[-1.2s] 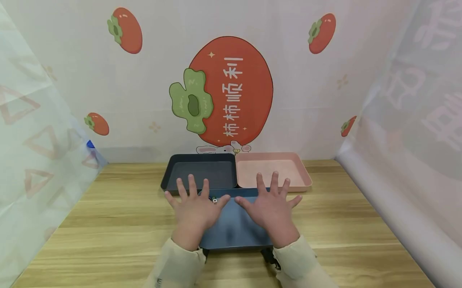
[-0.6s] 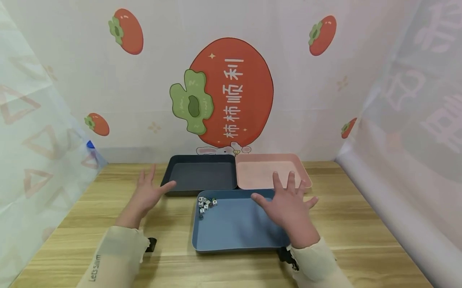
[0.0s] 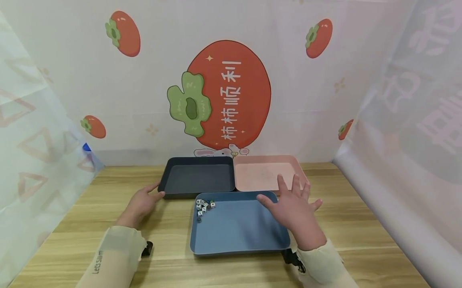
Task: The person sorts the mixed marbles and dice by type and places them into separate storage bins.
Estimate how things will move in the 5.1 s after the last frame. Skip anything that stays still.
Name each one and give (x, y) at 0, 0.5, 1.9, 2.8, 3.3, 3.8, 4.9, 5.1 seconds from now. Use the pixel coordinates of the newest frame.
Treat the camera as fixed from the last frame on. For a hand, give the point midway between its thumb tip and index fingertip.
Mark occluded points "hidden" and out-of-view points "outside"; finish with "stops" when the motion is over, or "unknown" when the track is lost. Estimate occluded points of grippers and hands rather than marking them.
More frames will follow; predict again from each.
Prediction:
right hand: (270, 186) (270, 176) (211, 181) (200, 203) stops

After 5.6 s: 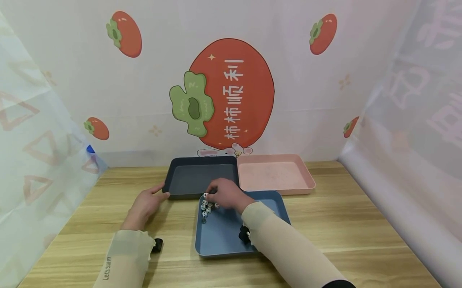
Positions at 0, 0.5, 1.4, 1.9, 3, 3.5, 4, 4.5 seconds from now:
white die: (206, 194) (207, 192) (256, 154) (275, 156) (241, 171) stops
right hand: (205, 198) (206, 195) (255, 157) (276, 159) (279, 153) (268, 150) (239, 159) (214, 198)

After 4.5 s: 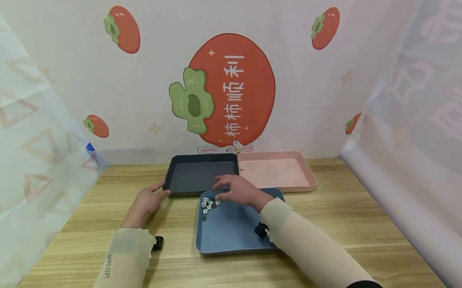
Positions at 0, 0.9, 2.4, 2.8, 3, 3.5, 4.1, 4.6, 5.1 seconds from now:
dark glass marble: (204, 218) (204, 218) hidden hidden hidden hidden hidden (207, 218) (205, 206)
right hand: (214, 196) (204, 220) (204, 223) stops

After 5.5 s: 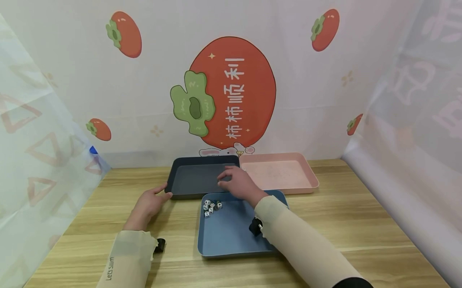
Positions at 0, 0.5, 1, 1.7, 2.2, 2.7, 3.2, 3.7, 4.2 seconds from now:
dark glass marble: (219, 182) (228, 172) (231, 172) (233, 169) hidden hidden hidden hidden hidden
right hand: (218, 184) (226, 173) (230, 172) (233, 168) (236, 165) (236, 164) (225, 169) (218, 198) (220, 208)

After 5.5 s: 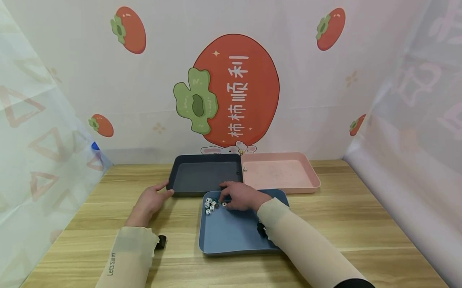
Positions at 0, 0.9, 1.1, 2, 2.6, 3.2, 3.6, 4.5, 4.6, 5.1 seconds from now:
white die: (224, 205) (224, 203) (224, 202) (234, 174) (250, 164) (256, 161) (245, 175) stops
right hand: (223, 207) (223, 206) (223, 204) (233, 176) (250, 164) (257, 161) (256, 158) (251, 157) (246, 158) (219, 197)

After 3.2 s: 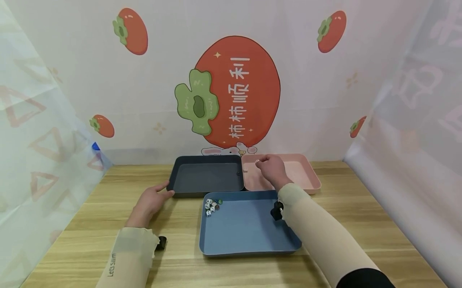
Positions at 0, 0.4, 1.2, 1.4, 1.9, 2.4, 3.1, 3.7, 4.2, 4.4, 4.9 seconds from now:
white die: (257, 162) (246, 176) stops
right hand: (258, 162) (257, 159) (252, 159) (246, 160) (220, 199) (217, 208) stops

